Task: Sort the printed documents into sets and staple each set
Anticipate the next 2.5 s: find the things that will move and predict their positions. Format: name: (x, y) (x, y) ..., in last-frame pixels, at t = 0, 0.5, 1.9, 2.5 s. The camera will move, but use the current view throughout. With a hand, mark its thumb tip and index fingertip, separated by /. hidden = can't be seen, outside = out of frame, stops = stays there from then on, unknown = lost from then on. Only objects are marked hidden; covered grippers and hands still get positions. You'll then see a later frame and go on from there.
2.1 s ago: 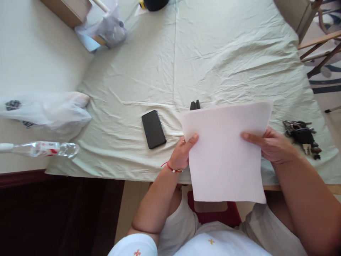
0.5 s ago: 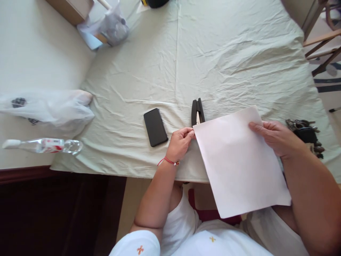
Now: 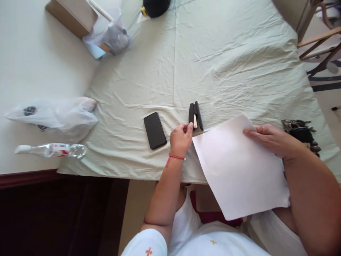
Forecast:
stack of white printed sheets: (241, 167) (242, 171) (257, 168) (256, 165)
black stapler: (196, 116) (198, 113) (212, 117) (214, 120)
left hand: (192, 123)/(191, 129) (193, 120)/(191, 124) (209, 118)/(203, 114) (217, 105)/(203, 109)
right hand: (240, 133)/(241, 141) (241, 135)/(239, 144) (257, 131)/(254, 140) (259, 129)/(256, 137)

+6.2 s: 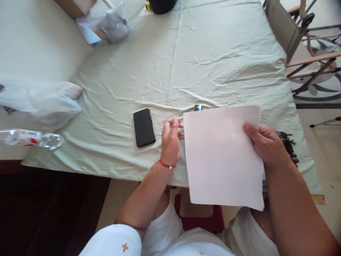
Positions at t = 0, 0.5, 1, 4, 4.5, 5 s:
stack of white printed sheets: (224, 155) (214, 147) (208, 138) (199, 143) (205, 143) (212, 140)
left hand: (176, 117)/(177, 122) (195, 130)/(200, 133) (193, 126)/(192, 129) unknown
right hand: (242, 124)/(236, 131) (236, 117)/(232, 121) (230, 121)/(236, 122) (214, 132)/(207, 132) (238, 121)/(237, 123) (237, 121)/(238, 126)

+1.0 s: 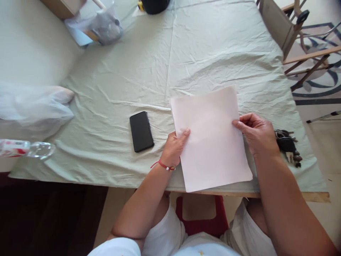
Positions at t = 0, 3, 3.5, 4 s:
stack of white printed sheets: (210, 140) (202, 146) (207, 144) (214, 141)
right hand: (232, 121)/(238, 122) (217, 133)/(210, 134) (240, 120)/(238, 123) (239, 121)/(240, 125)

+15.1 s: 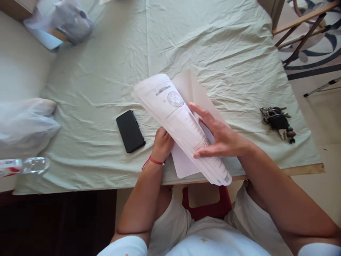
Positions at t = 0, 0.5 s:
left hand: (177, 127)/(180, 128) (173, 124)/(172, 133)
right hand: (195, 160)/(184, 105) (201, 126)/(199, 111)

